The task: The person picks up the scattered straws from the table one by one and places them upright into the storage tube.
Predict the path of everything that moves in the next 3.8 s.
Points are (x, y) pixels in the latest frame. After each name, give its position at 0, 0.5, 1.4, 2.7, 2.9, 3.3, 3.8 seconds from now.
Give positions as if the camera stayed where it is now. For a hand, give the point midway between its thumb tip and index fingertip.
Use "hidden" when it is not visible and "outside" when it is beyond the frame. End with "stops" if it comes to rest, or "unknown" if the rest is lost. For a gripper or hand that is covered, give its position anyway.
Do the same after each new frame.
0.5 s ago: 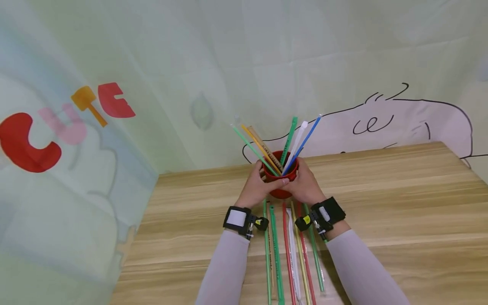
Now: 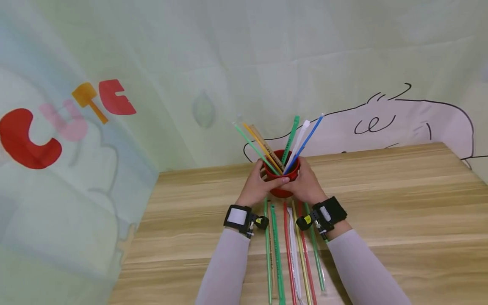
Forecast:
light green wrapped straw: (315, 247) (315, 247) (312, 238) (321, 214) (325, 209) (328, 189) (335, 156)
right hand: (271, 168) (287, 174) (293, 208) (310, 181) (316, 175) (324, 162) (333, 137)

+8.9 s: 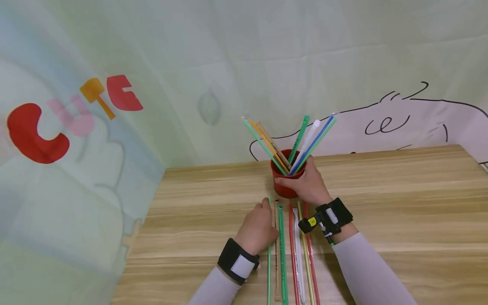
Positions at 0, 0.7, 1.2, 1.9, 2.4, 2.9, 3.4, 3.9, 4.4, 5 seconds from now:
light green wrapped straw: (269, 249) (259, 234) (251, 219) (253, 191) (252, 167) (241, 143) (240, 133) (253, 141) (262, 152) (266, 153)
left hand: (260, 213) (246, 197) (238, 187) (236, 166) (230, 145) (218, 127) (220, 120) (232, 128) (241, 138) (252, 149)

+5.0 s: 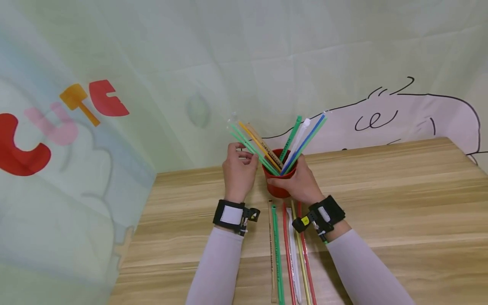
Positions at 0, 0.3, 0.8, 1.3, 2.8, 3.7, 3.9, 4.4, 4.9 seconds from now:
red wrapped straw: (307, 252) (307, 252) (307, 252) (307, 252) (307, 252) (308, 249) (309, 249) (313, 234) (315, 216)
left hand: (242, 150) (252, 156) (269, 164) (272, 164) stops
right hand: (267, 164) (267, 164) (269, 165) (269, 166) (289, 182) (286, 224) (288, 222) (299, 208) (305, 198)

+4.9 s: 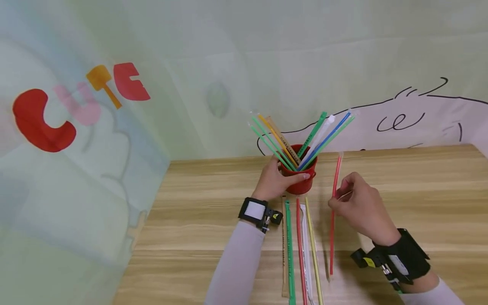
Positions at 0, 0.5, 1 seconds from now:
red wrapped straw: (333, 214) (341, 192) (350, 161)
right hand: (324, 196) (338, 177) (349, 154)

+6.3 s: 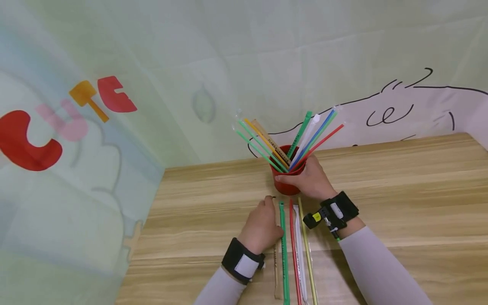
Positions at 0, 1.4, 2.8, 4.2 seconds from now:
brown paper-wrapped straw: (275, 247) (253, 201) (250, 148) (267, 159)
left hand: (265, 212) (234, 171) (224, 134) (270, 161)

